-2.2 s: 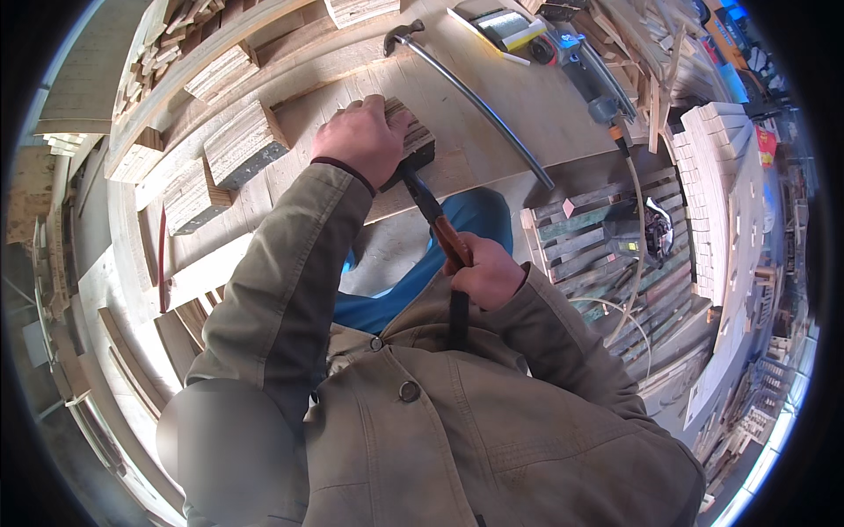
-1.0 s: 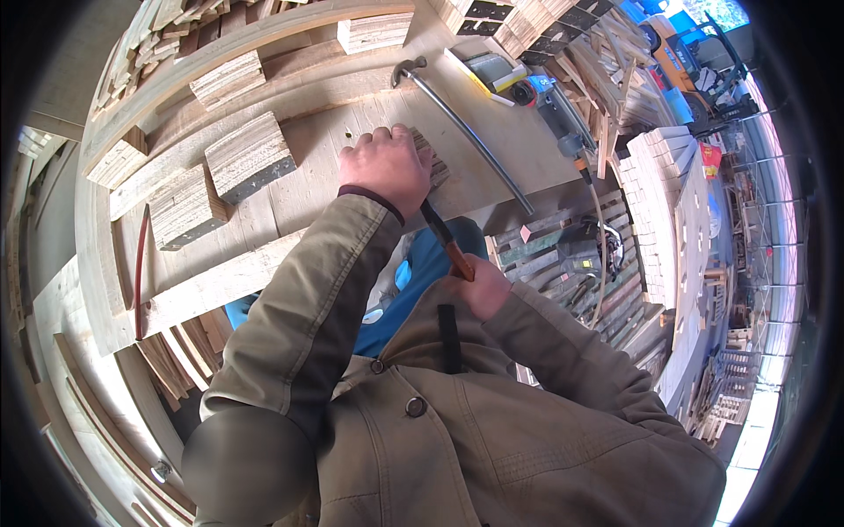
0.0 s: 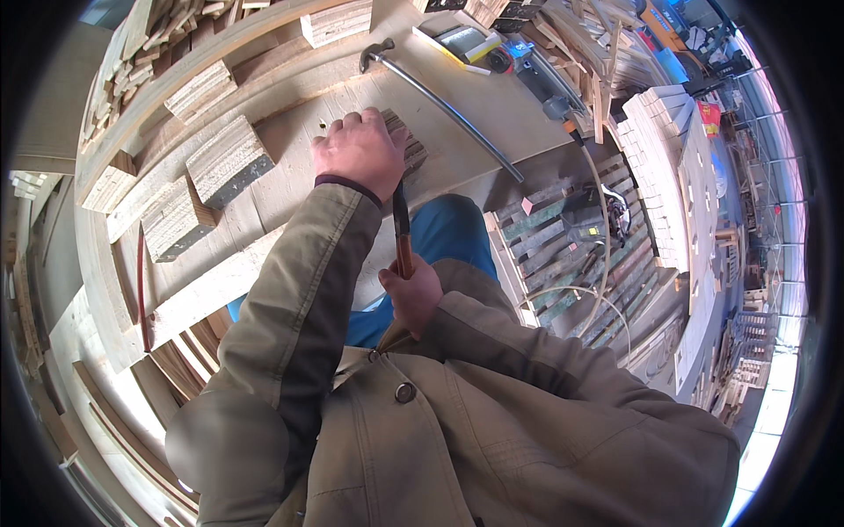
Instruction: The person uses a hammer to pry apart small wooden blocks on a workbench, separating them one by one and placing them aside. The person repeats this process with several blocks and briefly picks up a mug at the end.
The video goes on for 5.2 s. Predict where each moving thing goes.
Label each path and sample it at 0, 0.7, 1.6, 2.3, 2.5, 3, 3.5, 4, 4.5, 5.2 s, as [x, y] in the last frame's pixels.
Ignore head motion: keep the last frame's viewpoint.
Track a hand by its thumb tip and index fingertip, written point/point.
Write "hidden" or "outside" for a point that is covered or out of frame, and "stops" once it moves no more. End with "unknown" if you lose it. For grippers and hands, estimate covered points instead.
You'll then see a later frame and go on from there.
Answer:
orange-handled pliers: [402, 235] [413, 225] [434, 221] [425, 234] [422, 235] [403, 237] [405, 231] [417, 225] [437, 213] [393, 241]
plywood block with black side: [392, 148] [375, 152] [383, 149] [393, 148] [394, 147] [391, 147] [380, 148] stops
left hand: [399, 133]/[369, 126] [379, 138]/[343, 130] [386, 143]/[353, 132] [397, 144]/[362, 124] [398, 144]/[363, 122] [393, 140]/[355, 124] [385, 138]/[348, 129] stops
right hand: [379, 273]/[388, 275] [406, 267]/[417, 254] [431, 259]/[449, 250] [413, 271]/[424, 268] [408, 271]/[418, 271] [376, 274]/[383, 273] [389, 272]/[397, 260] [416, 264]/[420, 251] [443, 247]/[451, 230] [371, 281]/[377, 282]

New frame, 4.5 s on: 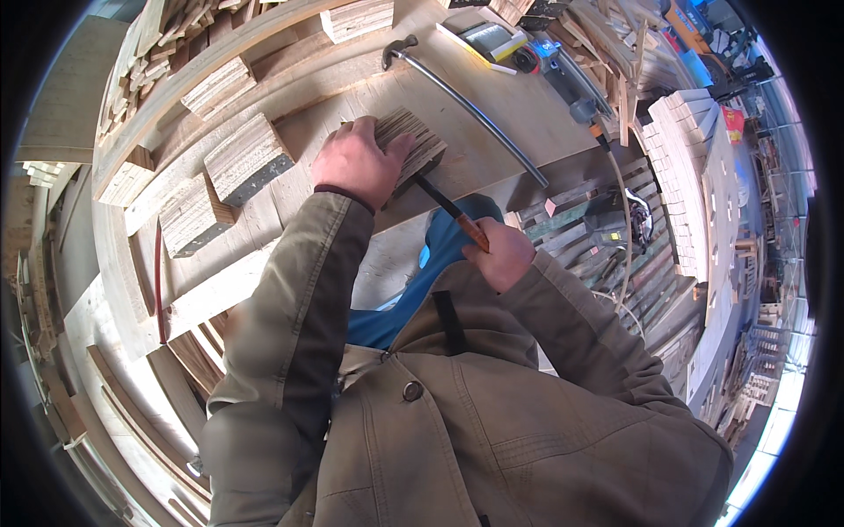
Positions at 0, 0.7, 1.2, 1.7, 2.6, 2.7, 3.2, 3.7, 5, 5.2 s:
orange-handled pliers: [459, 216] [413, 243] [454, 236] [461, 210] [462, 213] [462, 212] [458, 215] [428, 231] [436, 254] [433, 270]
right hand: [464, 251]/[473, 234] [390, 282]/[396, 283] [450, 274]/[453, 258] [466, 245]/[473, 228] [470, 250]/[476, 229] [472, 250]/[478, 229] [462, 251]/[476, 238] [405, 267]/[415, 268] [427, 292]/[431, 287] [445, 299]/[442, 281]

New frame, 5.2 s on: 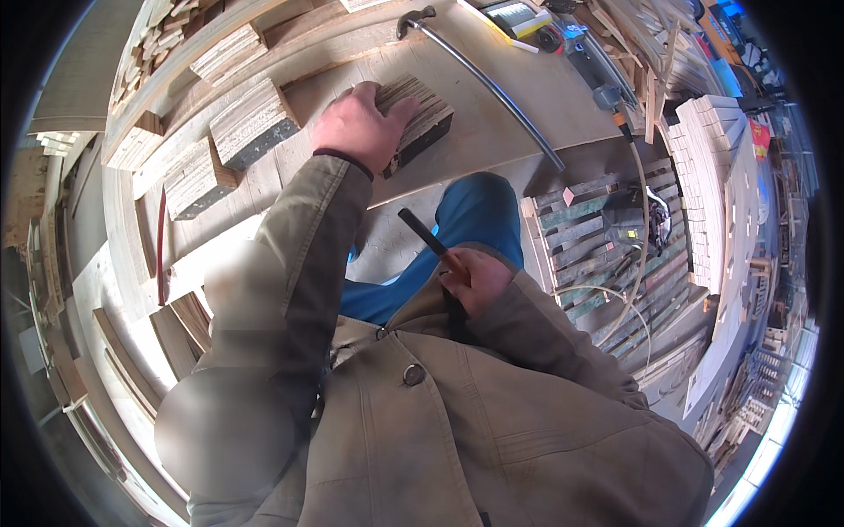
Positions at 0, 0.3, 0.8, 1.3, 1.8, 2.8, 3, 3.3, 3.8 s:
orange-handled pliers: [438, 248] [433, 256] [438, 243] [422, 250] [445, 237] [457, 234] [467, 232] [480, 239] [490, 238]
plywood block with black side: [409, 119] [407, 120] [408, 119] [409, 119] [405, 123] outside outside outside outside
left hand: [411, 104]/[371, 93] [417, 103]/[373, 92] [415, 102]/[373, 94] [413, 102]/[373, 95] [405, 105]/[369, 95] [407, 37]/outside outside outside outside
right hand: [447, 279]/[446, 260] [447, 283]/[446, 259] [442, 272]/[443, 260] [432, 275]/[437, 265] [447, 273]/[445, 267] [454, 258]/[449, 259] [466, 260]/[457, 259] [478, 263]/[466, 259] [488, 252]/[470, 256]

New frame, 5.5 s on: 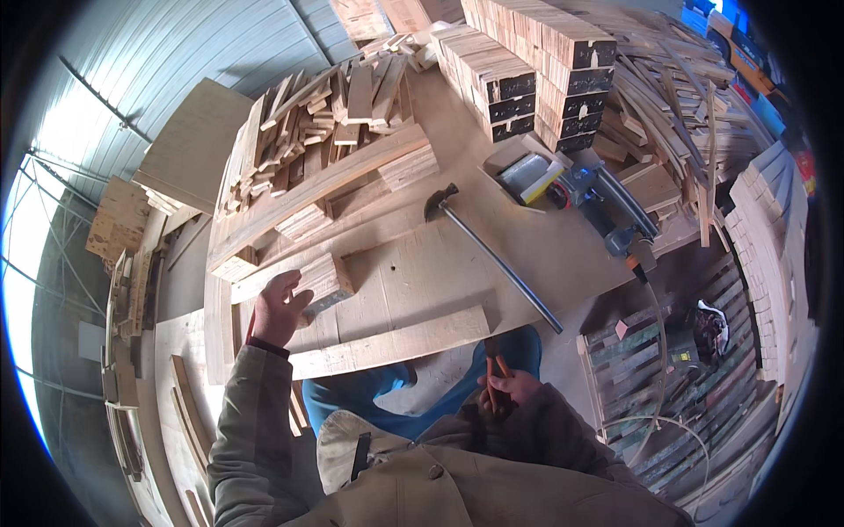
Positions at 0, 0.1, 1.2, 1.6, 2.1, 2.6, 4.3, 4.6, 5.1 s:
orange-handled pliers: [496, 372] [497, 368] [510, 373] [509, 370] [511, 370] [510, 368] [483, 382] [464, 383] [462, 365]
plywood block with black side: [320, 281] [320, 281] [327, 281] [328, 279] [374, 280] [381, 303] [409, 310] [415, 308] [423, 319]
left hand: [311, 294]/[298, 272] [309, 301]/[295, 280] [322, 307]/[305, 263] [324, 303]/[309, 261] [379, 313]/[353, 269] [377, 329]/[353, 282] [399, 343]/[381, 288] [408, 343]/[385, 291] [429, 352]/[395, 304]
right hand: [492, 382]/[481, 387] [493, 379]/[481, 386] [498, 389]/[496, 389] [501, 385]/[497, 388] [503, 384]/[498, 386] [503, 382]/[497, 385] [475, 412]/[477, 403] [459, 413]/[467, 396] [445, 395]/[454, 388]

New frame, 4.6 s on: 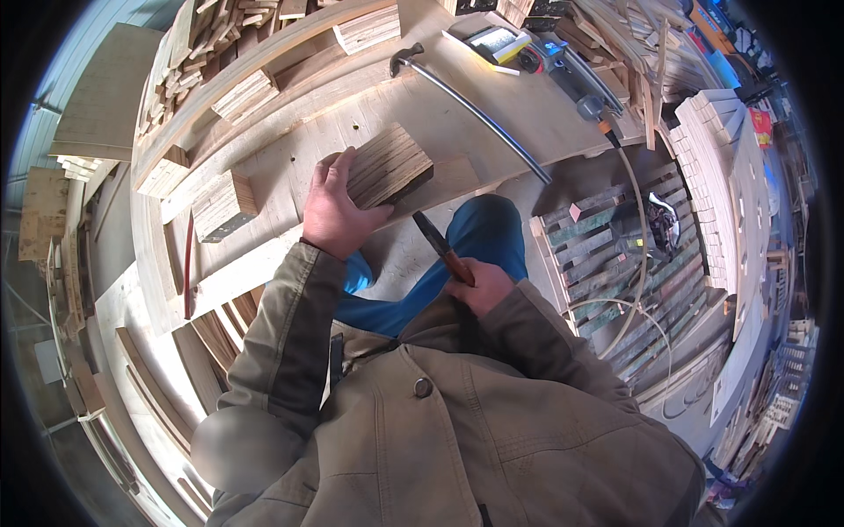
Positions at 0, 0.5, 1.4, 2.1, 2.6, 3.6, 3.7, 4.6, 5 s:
orange-handled pliers: [446, 253] [442, 231] [452, 228] [464, 229] [452, 233] [454, 225] [447, 227] [426, 233] [422, 232]
plywood block with black side: [386, 167] [398, 177] [398, 177] [398, 177] [403, 180] [408, 183] stops
left hand: [383, 208]/[352, 150] [409, 215]/[368, 159] [409, 218]/[372, 164] [409, 211]/[370, 166] [421, 153]/[399, 126] [423, 152]/[404, 131] [424, 152]/[403, 131] [429, 151]/[413, 136] [430, 151]/[415, 137]
right hand: [448, 287]/[451, 269] [430, 268]/[435, 262] [435, 264]/[436, 245] [465, 268]/[443, 239] [459, 274]/[439, 241] [471, 251]/[423, 238] [457, 253]/[417, 243] [401, 288]/[405, 252] [388, 280]/[401, 250]

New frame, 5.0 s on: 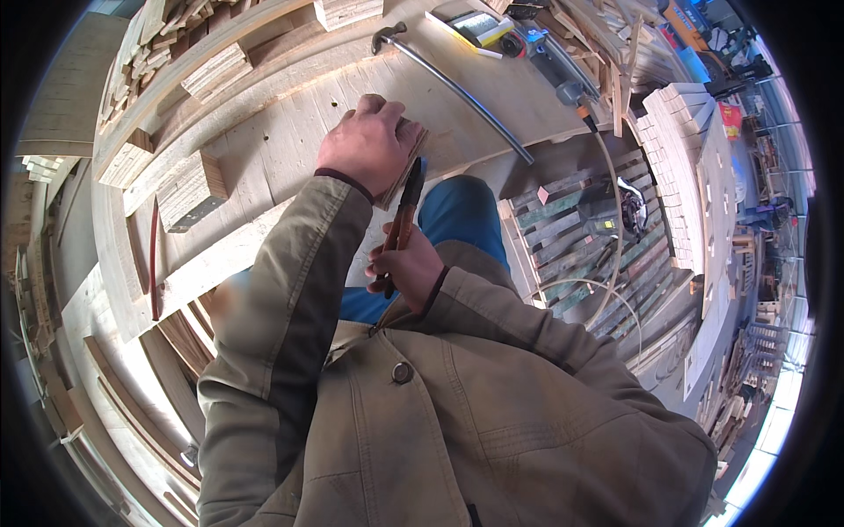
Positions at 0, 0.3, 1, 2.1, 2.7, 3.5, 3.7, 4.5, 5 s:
orange-handled pliers: [404, 212] [401, 212] [396, 215] [397, 211] [398, 214] [462, 222] [461, 217] [472, 204] [447, 190]
plywood block with black side: [396, 157] [396, 155] [396, 157] [388, 156] [387, 154] [404, 159] [405, 155] [390, 154] [351, 151]
left hand: [416, 128]/[398, 115] [417, 130]/[397, 115] [420, 142]/[403, 123] [411, 135]/[395, 123] [402, 132]/[395, 123] [415, 138]/[410, 131] [418, 139]/[411, 129] [399, 194]/[368, 132] [357, 192]/[324, 134]
right hand: [371, 262]/[381, 232] [368, 261]/[383, 229] [358, 261]/[369, 234] [375, 261]/[382, 241] [371, 267]/[382, 250] [452, 274]/[449, 251] [451, 269]/[449, 247] [465, 248]/[464, 228] [464, 219]/[468, 191]

